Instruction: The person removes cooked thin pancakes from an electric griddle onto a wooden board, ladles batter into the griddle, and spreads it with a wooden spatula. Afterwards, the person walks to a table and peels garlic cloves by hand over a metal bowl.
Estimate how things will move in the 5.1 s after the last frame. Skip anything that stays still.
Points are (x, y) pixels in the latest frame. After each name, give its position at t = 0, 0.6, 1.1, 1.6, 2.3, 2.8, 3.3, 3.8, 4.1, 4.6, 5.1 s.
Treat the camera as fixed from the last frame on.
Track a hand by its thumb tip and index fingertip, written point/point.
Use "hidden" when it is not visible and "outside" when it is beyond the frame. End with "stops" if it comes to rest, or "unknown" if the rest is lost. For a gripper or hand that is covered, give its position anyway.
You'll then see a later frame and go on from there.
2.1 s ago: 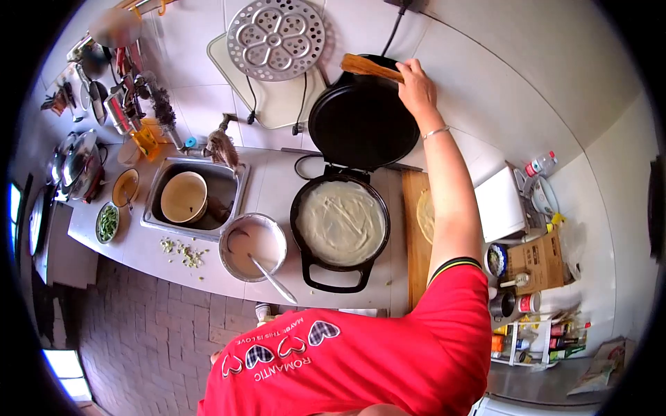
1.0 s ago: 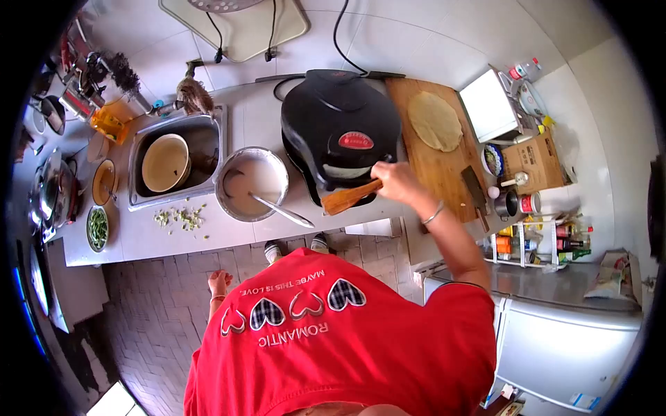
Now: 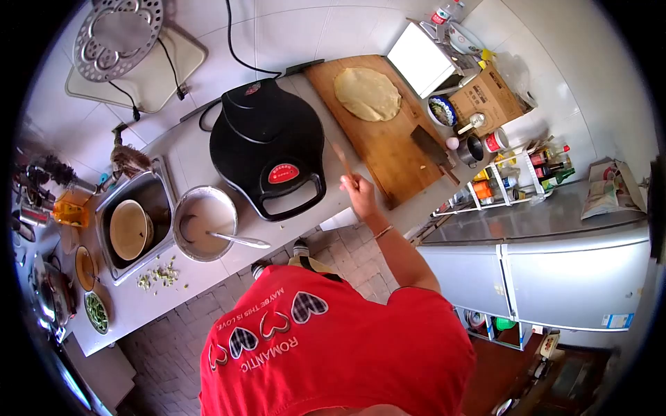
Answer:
wooden spatula: (344, 165) (284, 173) (233, 203) (212, 205) (206, 209) (208, 229) (220, 236) (184, 248) (193, 252) stops
metal ladle: (229, 238) (229, 238) (229, 238) (229, 238) (229, 238) (229, 238) (221, 247) (228, 261) stops
left hand: (219, 315)/(221, 318) (230, 305)/(233, 305) (261, 346)/(262, 345) (275, 361)/(277, 361) (271, 370)/(273, 368) (260, 364)/(262, 362) (270, 361)/(271, 361) (259, 363)/(260, 362) (280, 366)/(282, 364) (269, 373)/(269, 371) (295, 377)/(296, 375)
right hand: (342, 180)/(342, 181) (298, 190)/(295, 187) (249, 221)/(246, 208) (224, 218)/(224, 207) (223, 226)/(221, 213) (233, 235)/(223, 226) (237, 262)/(239, 246) (204, 254)/(200, 245) (212, 257)/(206, 246) stops

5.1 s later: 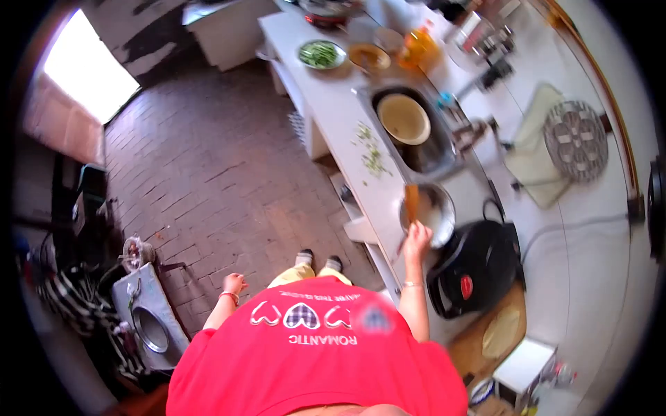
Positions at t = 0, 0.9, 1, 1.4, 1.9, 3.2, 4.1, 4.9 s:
wooden spatula: (412, 206) (388, 235) hidden hidden hidden hidden hidden hidden
garlic clove: hidden hidden hidden hidden hidden (147, 335) (104, 344) hidden
left hand: (243, 275)/(244, 276) (239, 302)/(241, 302) (237, 313)/(239, 313) (247, 352)/(249, 356) (229, 347)/(229, 345) (146, 335)/(147, 334) (104, 345)/(103, 345) (100, 349)/(100, 348)
right hand: (412, 225)/(416, 222) (384, 190)/(389, 193) (343, 180)/(347, 180) (169, 234)/(170, 233) (130, 242)/(133, 245) (132, 318)/(135, 318) (104, 343)/(106, 343) (98, 348)/(95, 346)

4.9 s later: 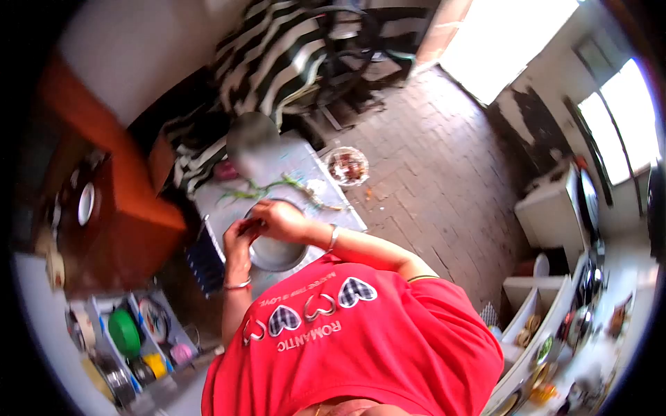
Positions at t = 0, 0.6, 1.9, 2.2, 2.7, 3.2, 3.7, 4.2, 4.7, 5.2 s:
garlic clove: hidden hidden (275, 216) (280, 211) (287, 206) (284, 217) (284, 215) (285, 211) (280, 212) (286, 218)
left hand: (254, 225)/(255, 222) (265, 216)/(266, 217) (266, 222)/(267, 214) (274, 213)/(276, 210) (286, 206)/(287, 205) (275, 215)/(281, 214) (281, 221)/(283, 214) (277, 218)/(280, 213) (273, 213)/(273, 212) (282, 218)/(280, 218)
right hand: (260, 229)/(261, 220) (268, 229)/(264, 218) (291, 202)/(284, 209) (287, 215)/(284, 209) (293, 211)/(293, 208) (289, 224)/(291, 218) (289, 223)/(294, 217) (290, 210)/(292, 215) (285, 218)/(285, 214) (292, 223)/(291, 221)

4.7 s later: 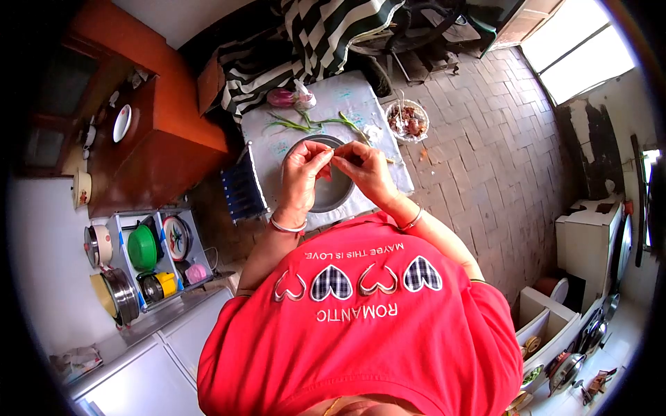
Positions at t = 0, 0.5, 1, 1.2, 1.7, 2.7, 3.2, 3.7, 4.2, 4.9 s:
garlic clove: (333, 152) (339, 160) (351, 160) (355, 161) (363, 153) (374, 158) (370, 158) (370, 160) (358, 160) (364, 153)
left hand: (325, 152)/(325, 151) (334, 160)/(332, 159) (344, 161)/(345, 160) (348, 161)/(349, 159) (361, 156)/(360, 157) (367, 159)/(370, 155) (363, 159)/(364, 155) (366, 164)/(367, 157) (349, 162)/(354, 157) (358, 158)/(361, 154)
right hand: (337, 160)/(338, 155) (344, 168)/(344, 165) (352, 169)/(357, 169) (360, 165)/(364, 165) (371, 161)/(369, 159) (381, 160)/(382, 164) (377, 164)/(373, 162) (373, 164)/(375, 166) (371, 157)/(367, 164) (369, 155)/(372, 163)

